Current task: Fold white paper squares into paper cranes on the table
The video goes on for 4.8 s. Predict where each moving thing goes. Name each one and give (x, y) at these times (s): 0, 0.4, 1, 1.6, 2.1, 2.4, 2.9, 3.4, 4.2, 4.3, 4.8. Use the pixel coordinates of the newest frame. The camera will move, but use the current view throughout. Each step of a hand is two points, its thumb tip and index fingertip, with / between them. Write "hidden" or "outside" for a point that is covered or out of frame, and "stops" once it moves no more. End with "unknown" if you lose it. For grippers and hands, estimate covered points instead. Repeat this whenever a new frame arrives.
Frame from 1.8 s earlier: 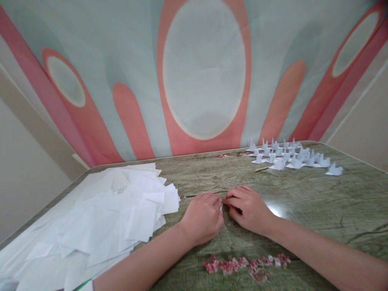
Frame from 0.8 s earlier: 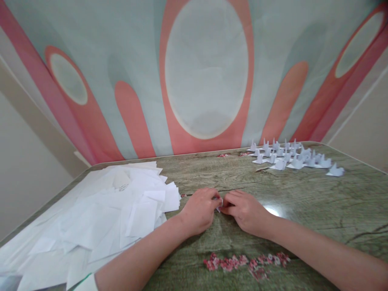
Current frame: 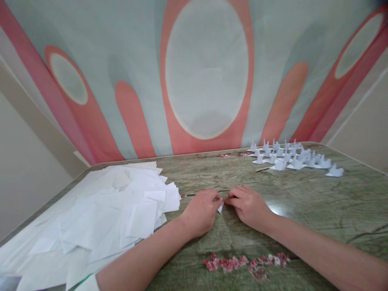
left hand: (218, 207)/(222, 207) (214, 207)/(223, 206) (216, 206)/(225, 202) (218, 205)/(225, 196) (223, 201)/(222, 195) (221, 206)/(224, 201) (218, 203)/(225, 202) (220, 203)/(225, 203) (220, 204)/(225, 204) (221, 204)/(225, 205) (222, 208)/(226, 205)

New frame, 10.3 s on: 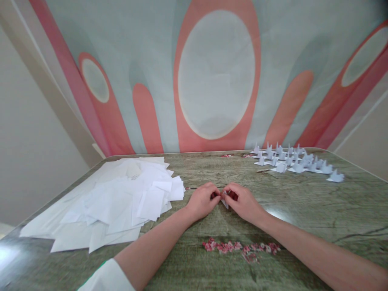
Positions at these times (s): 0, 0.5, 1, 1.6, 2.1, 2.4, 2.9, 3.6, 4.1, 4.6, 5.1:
left hand: (219, 198)/(219, 199) (218, 198)/(220, 199) (219, 198)/(220, 199) (223, 201)/(223, 200) (223, 200)/(223, 198) (225, 199)/(223, 198) (227, 198)/(223, 196) (225, 196)/(223, 198) (217, 202)/(228, 196) (218, 201)/(228, 196) (222, 200)/(225, 197)
right hand: (225, 195)/(225, 198) (224, 194)/(226, 199) (224, 195)/(225, 202) (228, 198)/(228, 203) (228, 198)/(228, 202) (229, 197)/(229, 201) (231, 197)/(230, 200) (235, 198)/(229, 198) (230, 195)/(229, 199) (229, 197)/(227, 194) (226, 200)/(227, 198)

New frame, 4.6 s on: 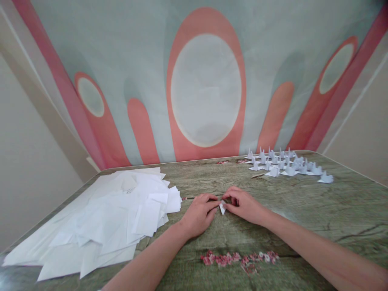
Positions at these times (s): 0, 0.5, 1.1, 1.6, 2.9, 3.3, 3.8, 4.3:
small folded white paper: (222, 208) (220, 209) (221, 208) (221, 203) (218, 204) (218, 207) (219, 200) (219, 202)
left hand: (216, 210)/(225, 204) (219, 209)/(222, 205) (219, 212)/(219, 210) (217, 206)/(217, 206) (217, 206)/(217, 206) (217, 209)/(218, 211) (214, 202)/(214, 205) (214, 201)/(214, 213)
right hand: (226, 205)/(224, 203) (223, 209)/(224, 206) (221, 210)/(223, 212) (223, 205)/(221, 207) (223, 206)/(219, 208) (223, 207)/(221, 211) (221, 201)/(223, 206) (223, 203)/(226, 208)

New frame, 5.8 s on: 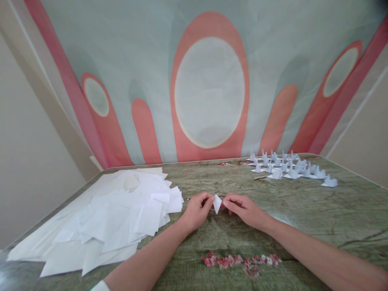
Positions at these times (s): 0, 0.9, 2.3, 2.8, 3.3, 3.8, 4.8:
left hand: (214, 199)/(215, 208) (218, 204)/(218, 213) (218, 203)/(220, 203) (220, 206)/(221, 204) (220, 208)/(219, 202) (217, 200)/(215, 205) (217, 203)/(219, 204)
right hand: (224, 204)/(224, 212) (222, 207)/(225, 212) (225, 205)/(222, 204) (224, 204)/(223, 206) (222, 207)/(222, 203) (224, 200)/(224, 197) (222, 203)/(222, 211)

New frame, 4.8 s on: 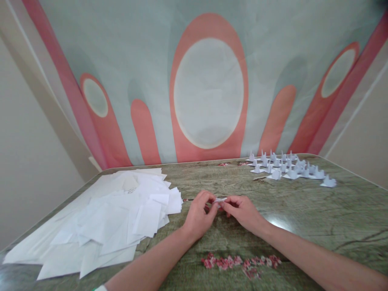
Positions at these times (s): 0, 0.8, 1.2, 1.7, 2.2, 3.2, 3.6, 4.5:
left hand: (216, 204)/(218, 205) (217, 208)/(222, 207) (219, 209)/(226, 204) (218, 206)/(218, 197) (218, 203)/(217, 198) (219, 206)/(218, 198) (220, 206)/(218, 199) (220, 210)/(220, 202)
right hand: (221, 204)/(221, 211) (224, 204)/(222, 213) (222, 204)/(222, 211) (222, 204)/(221, 211) (226, 202)/(221, 200) (225, 203)/(220, 203) (225, 205)/(221, 205) (225, 207)/(225, 211)

